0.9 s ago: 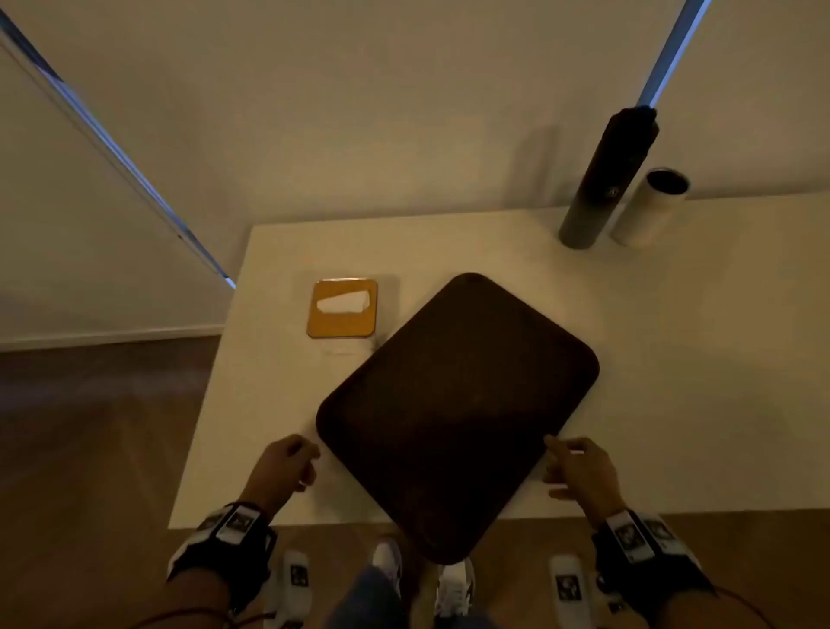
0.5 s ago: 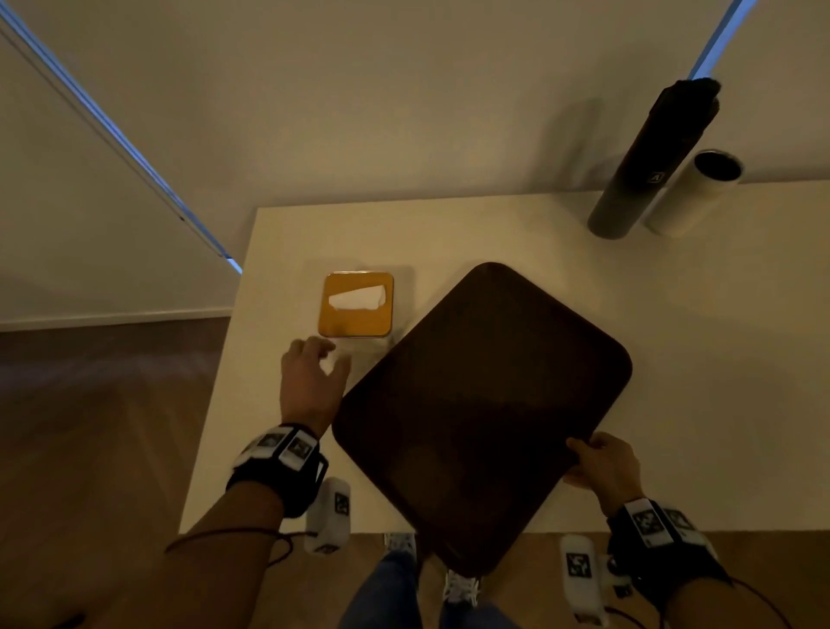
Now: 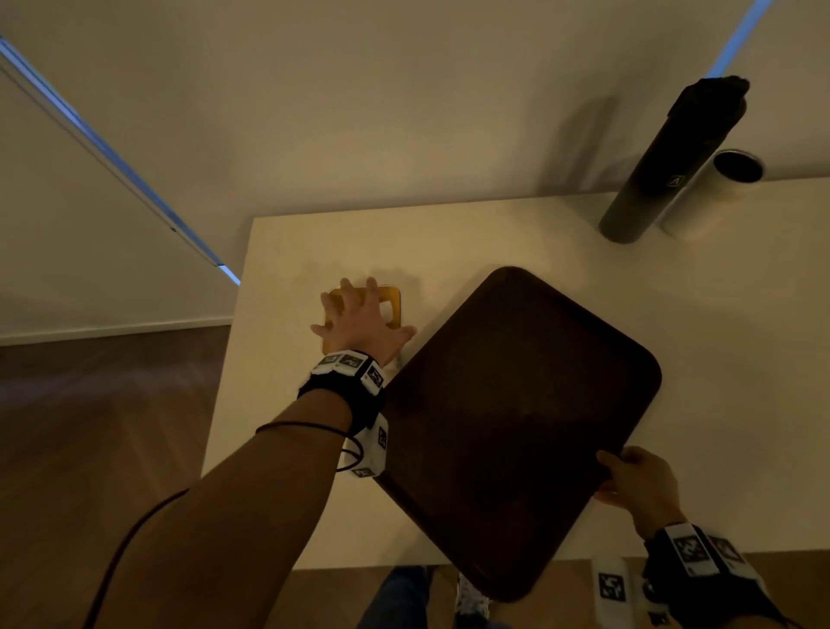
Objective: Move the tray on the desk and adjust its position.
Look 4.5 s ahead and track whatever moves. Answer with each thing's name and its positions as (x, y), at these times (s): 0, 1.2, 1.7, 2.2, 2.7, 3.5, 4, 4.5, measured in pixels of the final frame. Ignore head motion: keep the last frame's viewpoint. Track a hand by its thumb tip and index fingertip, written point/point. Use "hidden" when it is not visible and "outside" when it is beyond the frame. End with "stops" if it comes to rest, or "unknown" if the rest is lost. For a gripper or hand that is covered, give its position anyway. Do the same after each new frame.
dark brown tray: (512, 421) (514, 402) (515, 373) (509, 336) (492, 293) (486, 266) stops
tissue box with orange lid: (363, 318) (270, 359) stops
left hand: (416, 327)/(371, 277) (410, 446)/(384, 477) (395, 414)/(388, 418) (383, 384)/(389, 376) (367, 323)/(374, 314) (369, 293)/(373, 285) stops
right hand: (600, 453)/(599, 462) (616, 409)/(621, 427) (612, 422)/(609, 428) (586, 400)/(582, 402) (554, 354)/(551, 360) (546, 323)/(541, 328) stops

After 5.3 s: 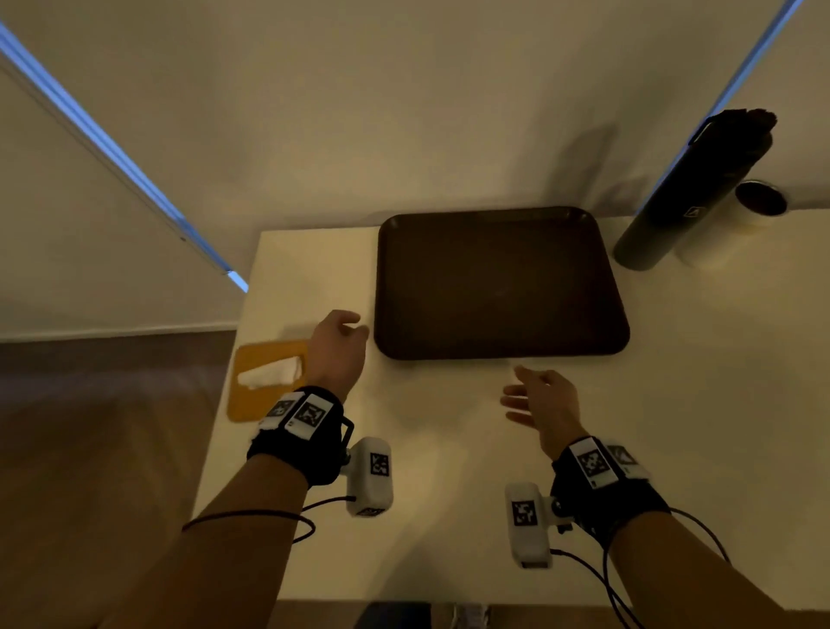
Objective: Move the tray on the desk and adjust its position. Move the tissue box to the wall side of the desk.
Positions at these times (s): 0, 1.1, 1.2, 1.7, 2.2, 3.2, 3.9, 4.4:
tissue box with orange lid: (271, 380) (276, 371) (277, 353) (269, 251) (278, 228) stops
left hand: (362, 325)/(360, 317) (235, 384)/(239, 373) (234, 367)/(239, 355) (235, 261)/(241, 255) (249, 237)/(252, 232) (240, 236)/(248, 238) stops
right hand: (518, 367)/(516, 374) (291, 392)/(314, 368) (292, 374)/(315, 352) (286, 266)/(300, 251) (288, 246)/(302, 226) (302, 236)/(307, 233) stops

